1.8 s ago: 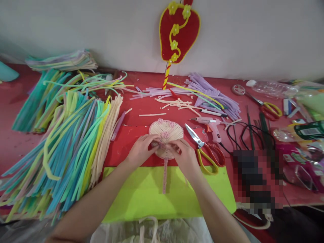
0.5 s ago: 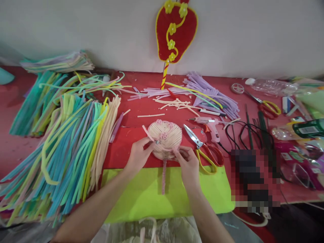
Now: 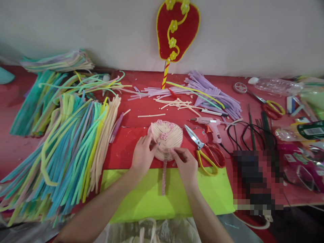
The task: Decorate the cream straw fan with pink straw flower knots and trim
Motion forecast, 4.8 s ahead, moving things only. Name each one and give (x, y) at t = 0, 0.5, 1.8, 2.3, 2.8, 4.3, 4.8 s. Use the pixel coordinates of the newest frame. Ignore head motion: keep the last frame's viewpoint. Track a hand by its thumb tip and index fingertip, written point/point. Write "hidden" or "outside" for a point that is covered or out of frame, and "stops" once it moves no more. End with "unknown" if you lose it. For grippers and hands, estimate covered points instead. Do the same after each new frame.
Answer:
right hand: (172, 151)/(172, 150) (171, 152)/(171, 151) (172, 153)/(171, 151) (172, 153)/(171, 151) (172, 153)/(171, 152) (175, 164)/(171, 153) (171, 166)/(169, 153)

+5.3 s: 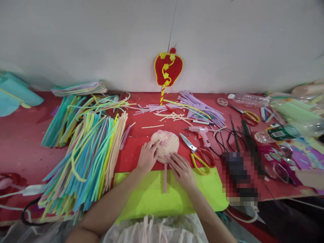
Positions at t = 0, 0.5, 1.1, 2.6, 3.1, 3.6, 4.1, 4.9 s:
pink pipe cleaner trim: (161, 150) (163, 150) (163, 150) (162, 151) (162, 151) (162, 151) (161, 154) (175, 162)
right hand: (172, 167)/(167, 158) (175, 162)/(170, 156) (176, 163)/(170, 155) (176, 163)/(170, 155) (176, 163)/(170, 155) (176, 163)/(170, 156) (176, 163)/(169, 156) (174, 164)/(173, 165)

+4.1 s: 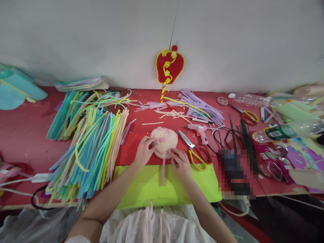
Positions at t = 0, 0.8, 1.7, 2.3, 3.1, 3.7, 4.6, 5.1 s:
pink pipe cleaner trim: (160, 149) (172, 157) (164, 151) (165, 149) (165, 149) (165, 150) (164, 151) (164, 156)
left hand: (155, 145)/(158, 140) (170, 167)/(171, 168) (153, 151)/(156, 147) (157, 161)/(160, 153) (157, 160)/(160, 154) (156, 160)/(160, 154) (152, 156)/(155, 151) (162, 156)/(162, 156)
right hand: (174, 158)/(168, 151) (172, 159)/(171, 160) (176, 152)/(174, 154) (174, 148)/(173, 149) (175, 148)/(175, 149) (177, 150)/(177, 151) (181, 150)/(178, 150) (171, 149)/(168, 146)

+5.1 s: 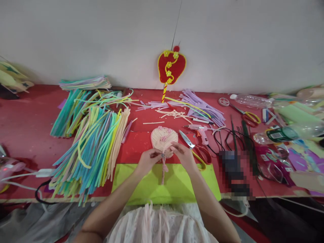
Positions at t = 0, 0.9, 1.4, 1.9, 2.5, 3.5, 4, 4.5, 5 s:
pink pipe cleaner trim: (164, 155) (160, 142) stops
left hand: (163, 155)/(162, 155) (157, 144)/(158, 144) (157, 145)/(158, 144) (158, 146)/(159, 147) (158, 147)/(158, 147) (157, 144)/(158, 142) stops
right hand: (171, 148)/(168, 146) (167, 153)/(164, 151) (169, 153)/(165, 151) (170, 153)/(166, 152) (171, 166)/(167, 157) (165, 166)/(161, 156) (165, 166)/(161, 157) (166, 166)/(161, 156) (186, 140)/(184, 136)

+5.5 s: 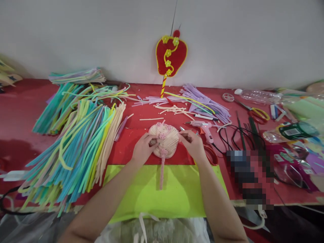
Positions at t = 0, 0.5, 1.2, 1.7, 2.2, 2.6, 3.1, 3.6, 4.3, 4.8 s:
cream fan with pink flowers: (164, 140) (164, 140) (164, 140) (164, 140) (164, 141) (164, 140) (164, 134) (164, 134) (161, 134) (158, 136)
pink pipe cleaner trim: (159, 140) (160, 140) (160, 141) (158, 139) (159, 139) (159, 138) (159, 132) (159, 132) (156, 131) (153, 134)
left hand: (157, 143)/(158, 139) (157, 143)/(158, 140) (157, 143)/(158, 140) (147, 136)/(147, 133) (149, 138)/(148, 136) (153, 138)/(149, 131) (152, 135)/(150, 130) (153, 135)/(151, 131) (149, 135)/(147, 130) (145, 133)/(146, 130)
right hand: (179, 136)/(179, 136) (163, 156)/(164, 151) (165, 152)/(163, 152) (164, 153)/(163, 151) (178, 138)/(178, 137) (178, 138)/(177, 137) (176, 137)/(173, 134) (174, 138)/(173, 135) (180, 131)/(179, 127) (161, 82)/(167, 82)

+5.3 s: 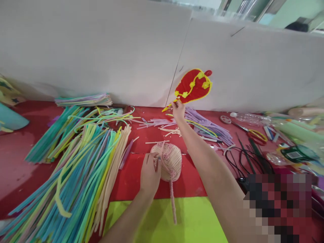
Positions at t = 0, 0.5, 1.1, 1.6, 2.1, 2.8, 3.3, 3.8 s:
red fan with yellow flowers: (193, 86) (187, 83) (193, 82) (185, 88) (173, 87) stops
right hand: (172, 103)/(170, 104) (171, 104)/(171, 107) (173, 103)/(176, 104) (171, 107)/(172, 106) (166, 107)/(167, 105) (169, 110)/(173, 110) (186, 150)/(187, 153) unknown

